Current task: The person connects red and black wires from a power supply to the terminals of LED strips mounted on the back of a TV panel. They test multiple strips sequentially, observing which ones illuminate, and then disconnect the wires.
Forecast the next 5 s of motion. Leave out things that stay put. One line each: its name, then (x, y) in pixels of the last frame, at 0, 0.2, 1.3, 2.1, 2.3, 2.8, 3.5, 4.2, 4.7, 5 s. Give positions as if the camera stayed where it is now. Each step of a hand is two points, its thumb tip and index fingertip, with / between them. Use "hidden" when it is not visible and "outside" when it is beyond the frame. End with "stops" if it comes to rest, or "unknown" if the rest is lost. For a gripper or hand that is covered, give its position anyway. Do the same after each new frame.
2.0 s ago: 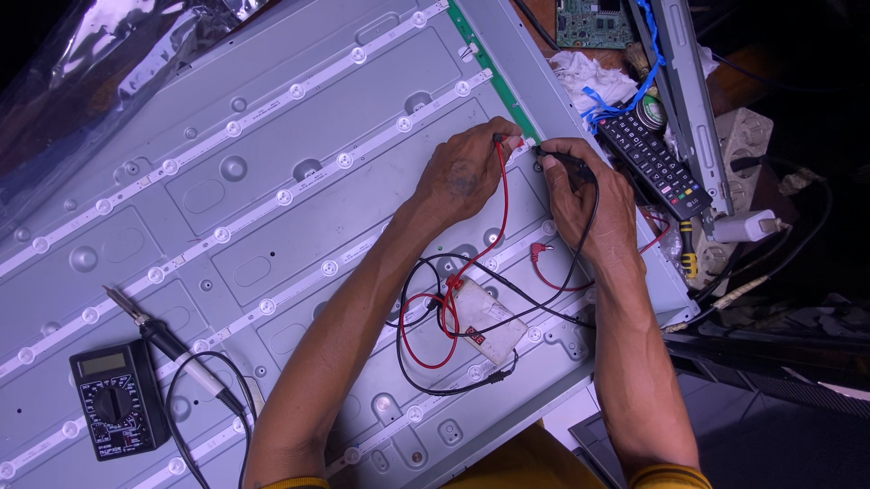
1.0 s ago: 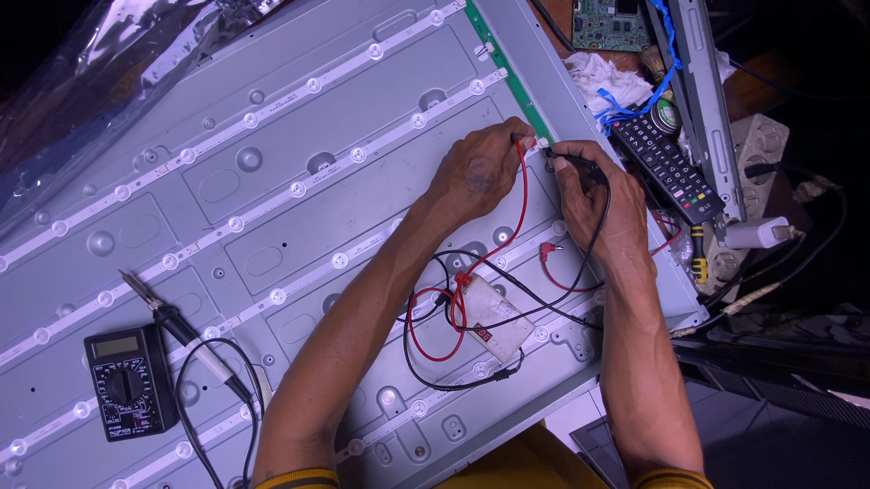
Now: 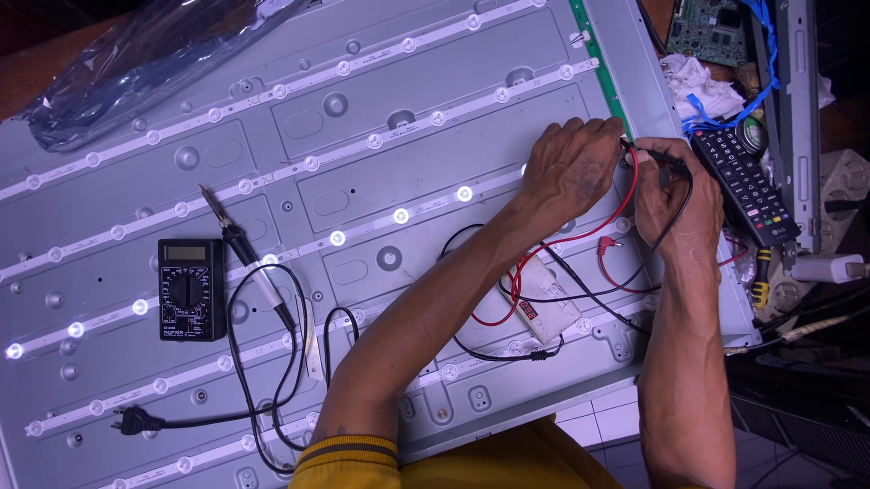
red test probe with lead: (627, 147) (628, 149) (621, 136) (559, 51) (567, 52) (565, 57) stops
black test probe with lead: (658, 156) (659, 157) (655, 154) (628, 91) stops
left hand: (613, 143)/(610, 143) (607, 151)/(614, 142) (610, 141)/(616, 133) (576, 47)/(579, 44) (583, 52)/(587, 43) (582, 55)/(586, 46) stops
right hand: (644, 157)/(640, 145) (645, 156)/(641, 144) (637, 158)/(633, 143) (618, 74)/(606, 76) stops

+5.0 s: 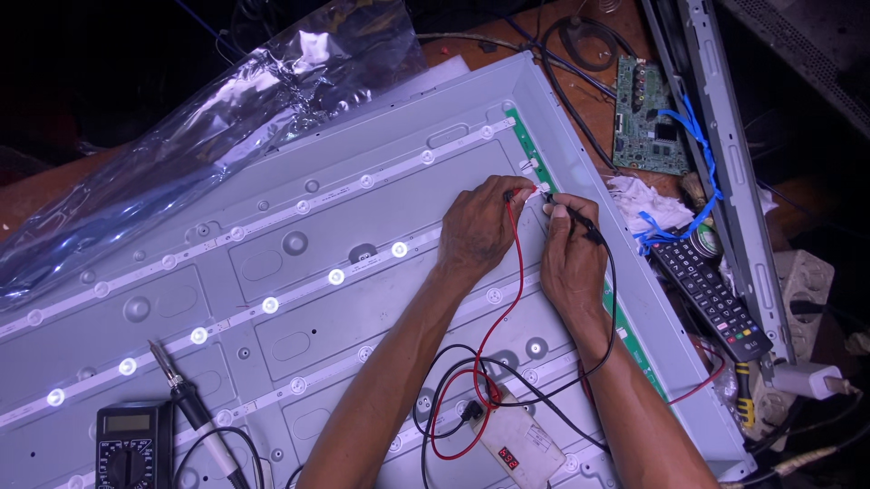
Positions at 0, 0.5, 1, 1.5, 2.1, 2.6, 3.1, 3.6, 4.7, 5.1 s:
red test probe with lead: (513, 196) (512, 190) (485, 120) (484, 125) (483, 129) (481, 133) (479, 130) (502, 162) (490, 345) (540, 352)
black test probe with lead: (576, 217) (574, 210) (552, 150) (544, 145) (544, 143) (539, 142) (540, 146) (605, 224) (614, 441) outside
left hand: (525, 193)/(530, 185) (529, 187)/(534, 179) (496, 117)/(500, 106) (495, 120)/(498, 109) (496, 124)/(498, 114) (493, 128)/(493, 113) (494, 124)/(494, 113) (515, 149)/(516, 137) (502, 356)/(510, 345) (573, 368)/(552, 360)
right hand: (564, 207)/(556, 198) (564, 198)/(557, 193) (542, 138)/(531, 130) (531, 136)/(521, 128) (529, 132)/(522, 122) (529, 133)/(518, 126) (524, 134)/(516, 131) (589, 211)/(578, 201) (576, 412)/(585, 423) (659, 465)/(658, 463)

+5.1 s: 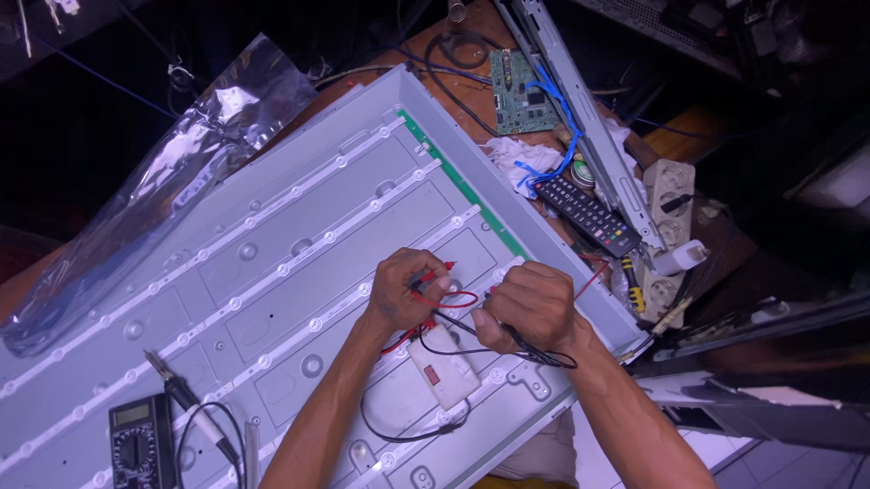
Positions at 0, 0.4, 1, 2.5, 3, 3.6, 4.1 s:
red test probe with lead: (428, 276) (442, 274) (438, 283) (512, 373) (463, 303) (447, 222) (441, 217)
black test probe with lead: (514, 333) (511, 316) (570, 270) (525, 221) (532, 223) (509, 230) (512, 225)
left hand: (453, 280)/(444, 283) (465, 280)/(455, 281) (460, 286)/(450, 289) (523, 382)/(518, 375) (466, 320)/(472, 303) (453, 218)/(465, 206) (448, 214)/(458, 204)
right hand: (477, 308)/(497, 320) (479, 291)/(501, 305) (549, 246)/(538, 272) (506, 220)/(500, 214) (516, 221)/(510, 221) (492, 227)/(487, 217) (494, 222)/(489, 213)

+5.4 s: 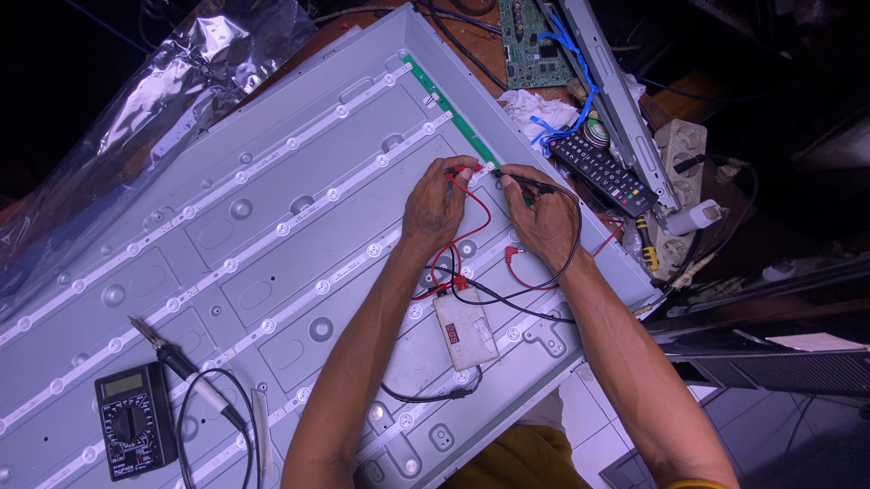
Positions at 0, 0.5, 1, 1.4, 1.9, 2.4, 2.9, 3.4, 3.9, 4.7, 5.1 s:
black test probe with lead: (526, 182) (526, 182) (527, 182) (527, 182) (527, 182) (527, 181) (541, 183) (622, 195) (655, 204) (596, 188) (585, 192)
right hand: (508, 177)/(502, 170) (508, 179)/(501, 170) (509, 177)/(500, 171) (509, 179)/(500, 172) (507, 180)/(500, 173) (508, 179)/(500, 172) (520, 179)/(513, 179) (619, 188)/(598, 188) (654, 195)/(628, 198) (582, 181)/(563, 186) (575, 182)/(558, 189)

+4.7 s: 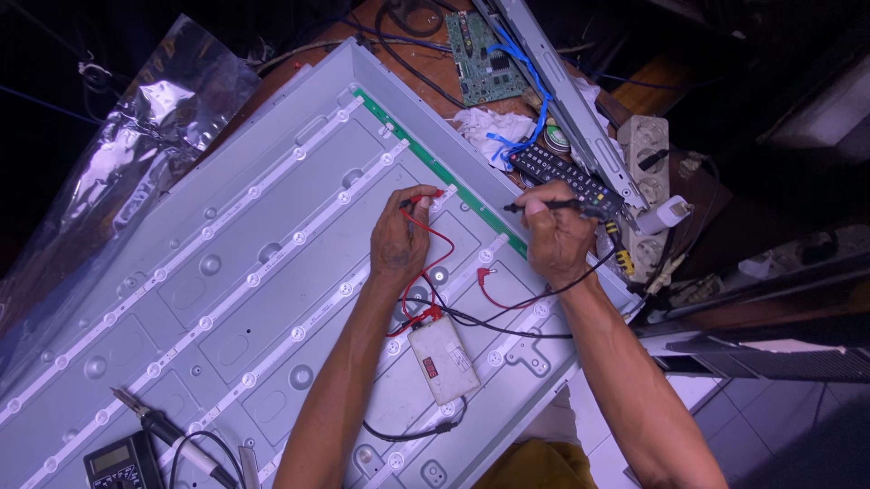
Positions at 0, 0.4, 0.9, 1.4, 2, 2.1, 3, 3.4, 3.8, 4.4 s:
red test probe with lead: (417, 200) (416, 199) (417, 200) (416, 199) (416, 199) (416, 200) (416, 198) (414, 198) (360, 158) (348, 123)
black test probe with lead: (551, 205) (540, 211) (537, 213) (536, 212) (534, 211) (535, 213) (533, 211) (516, 214) (444, 108) (425, 107)
left hand: (424, 200)/(433, 192) (422, 199)/(433, 192) (422, 199)/(433, 192) (420, 200)/(432, 193) (421, 198)/(434, 190) (421, 198)/(434, 191) (420, 199)/(432, 192) (419, 200)/(430, 190) (371, 158)/(380, 147) (356, 118)/(366, 111)
right hand: (535, 200)/(520, 205) (527, 203)/(513, 211) (521, 207)/(508, 215) (519, 206)/(506, 214) (516, 204)/(503, 212) (516, 205)/(503, 211) (513, 202)/(498, 208) (494, 209)/(486, 221) (442, 101)/(430, 121) (413, 108)/(408, 114)

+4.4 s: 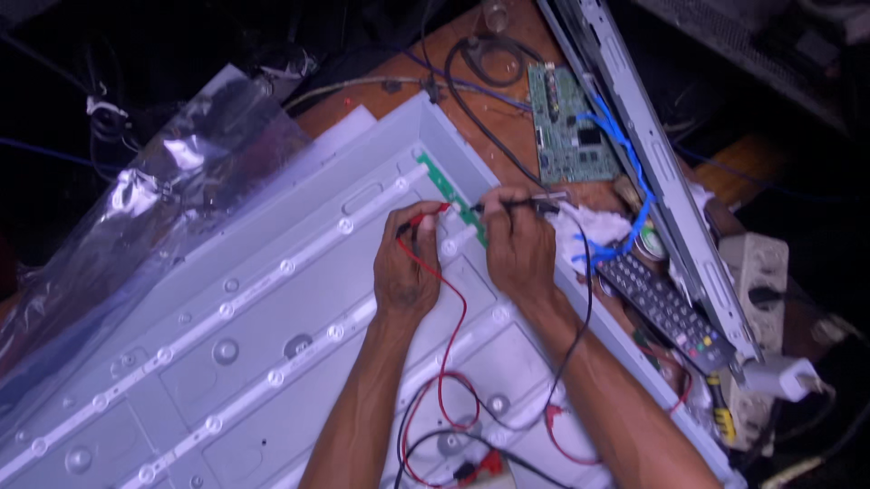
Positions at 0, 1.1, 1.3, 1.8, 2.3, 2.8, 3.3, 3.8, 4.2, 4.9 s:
red test probe with lead: (417, 220) (429, 216) (429, 220) (424, 217) (429, 219) (463, 222) (472, 217) stops
black test probe with lead: (510, 204) (513, 183) (510, 184) (509, 190) (506, 187) stops
left hand: (429, 218)/(440, 206) (433, 221)/(445, 206) (435, 226)/(446, 213) (432, 219)/(440, 210) (436, 223)/(445, 210) (465, 242)/(471, 228) (477, 256)/(492, 237) (482, 256)/(488, 241) stops
right hand: (495, 204)/(486, 206) (496, 190)/(486, 192) (493, 191)/(484, 192) (492, 197)/(481, 199) (488, 199)/(483, 203) (488, 193)/(481, 194) (487, 193)/(477, 193) (482, 195)/(474, 194) stops

